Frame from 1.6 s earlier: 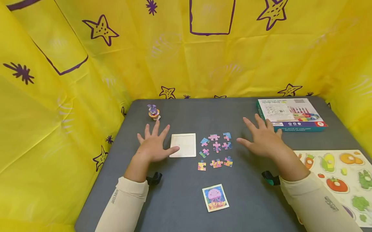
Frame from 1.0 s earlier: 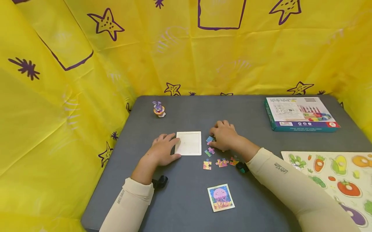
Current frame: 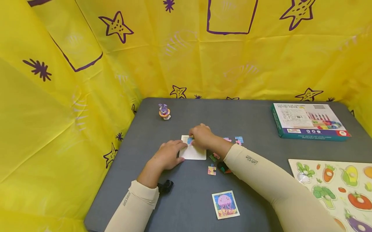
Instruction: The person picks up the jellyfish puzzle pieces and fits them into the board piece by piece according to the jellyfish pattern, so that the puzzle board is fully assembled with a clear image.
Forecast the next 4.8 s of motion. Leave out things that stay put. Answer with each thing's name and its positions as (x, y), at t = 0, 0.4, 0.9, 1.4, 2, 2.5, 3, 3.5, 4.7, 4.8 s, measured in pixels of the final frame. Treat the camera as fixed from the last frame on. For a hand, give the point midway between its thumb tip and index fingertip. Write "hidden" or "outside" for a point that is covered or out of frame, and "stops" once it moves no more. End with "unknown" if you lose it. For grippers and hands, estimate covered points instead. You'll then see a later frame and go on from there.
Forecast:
pink jellyfish-head puzzle piece: (227, 140) (227, 140) (224, 141) (221, 137) (192, 139) stops
blue corner puzzle piece with pink tab: (239, 140) (239, 140) (239, 140) (239, 140) (239, 140) (239, 140) (238, 140) (221, 137) (201, 140) (200, 140)
left hand: (184, 153) (183, 151) (183, 150) (184, 149) (184, 147) (186, 147) (187, 147) (193, 148) stops
right hand: (188, 142) (184, 138) (218, 137) (221, 138) (192, 139) (203, 135) (237, 139) (222, 136) (202, 139) (202, 139)

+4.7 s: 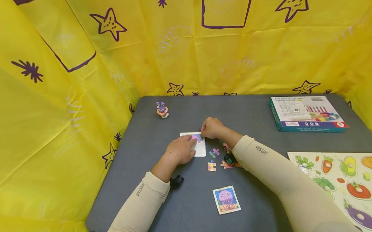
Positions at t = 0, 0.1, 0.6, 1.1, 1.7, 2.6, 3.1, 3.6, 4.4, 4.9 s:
green and purple edge puzzle piece: (214, 153) (214, 153) (212, 153) (214, 152) (186, 146) (186, 146) (186, 146) (187, 146) (187, 146) hidden
pink cross-shaped puzzle piece: (227, 148) (227, 148) hidden hidden hidden hidden hidden (226, 146) (215, 143) (192, 145)
left hand: (194, 145) (194, 146) (190, 143) (185, 147) (184, 146) (183, 142) (183, 141) (185, 139) (188, 144) (187, 142)
right hand: (201, 136) (201, 136) (211, 151) (214, 152) (187, 146) (188, 145) (190, 143) (223, 144) (214, 141) (192, 145)

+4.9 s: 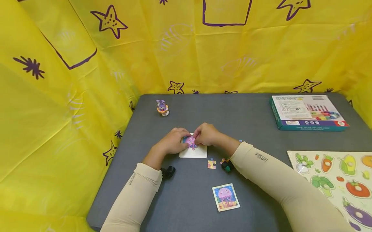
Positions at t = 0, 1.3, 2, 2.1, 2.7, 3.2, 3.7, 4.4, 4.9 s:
pink and blue edge puzzle piece: hidden hidden (238, 143) (235, 143) (201, 144) stops
yellow and orange corner puzzle piece: (212, 164) (212, 164) (212, 164) (212, 164) (212, 164) (212, 164) (212, 164) (212, 165) (192, 149)
left hand: (188, 141) (191, 142) (197, 144) (196, 143) (193, 141) (196, 141) (196, 141) (186, 143) (183, 151)
right hand: (193, 143) (199, 136) (238, 145) (236, 144) (201, 143) (202, 142) (207, 150) (212, 164) (192, 147)

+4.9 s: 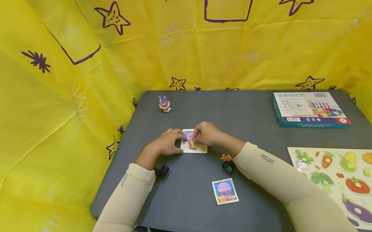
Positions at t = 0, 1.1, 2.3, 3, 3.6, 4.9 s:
orange and pink edge puzzle piece: (226, 157) hidden (221, 156) (192, 147) stops
left hand: (183, 147) (184, 145) (187, 146) (188, 145) (188, 145) (196, 146)
right hand: (192, 143) (186, 142) (222, 156) (195, 147) (197, 144) (224, 152)

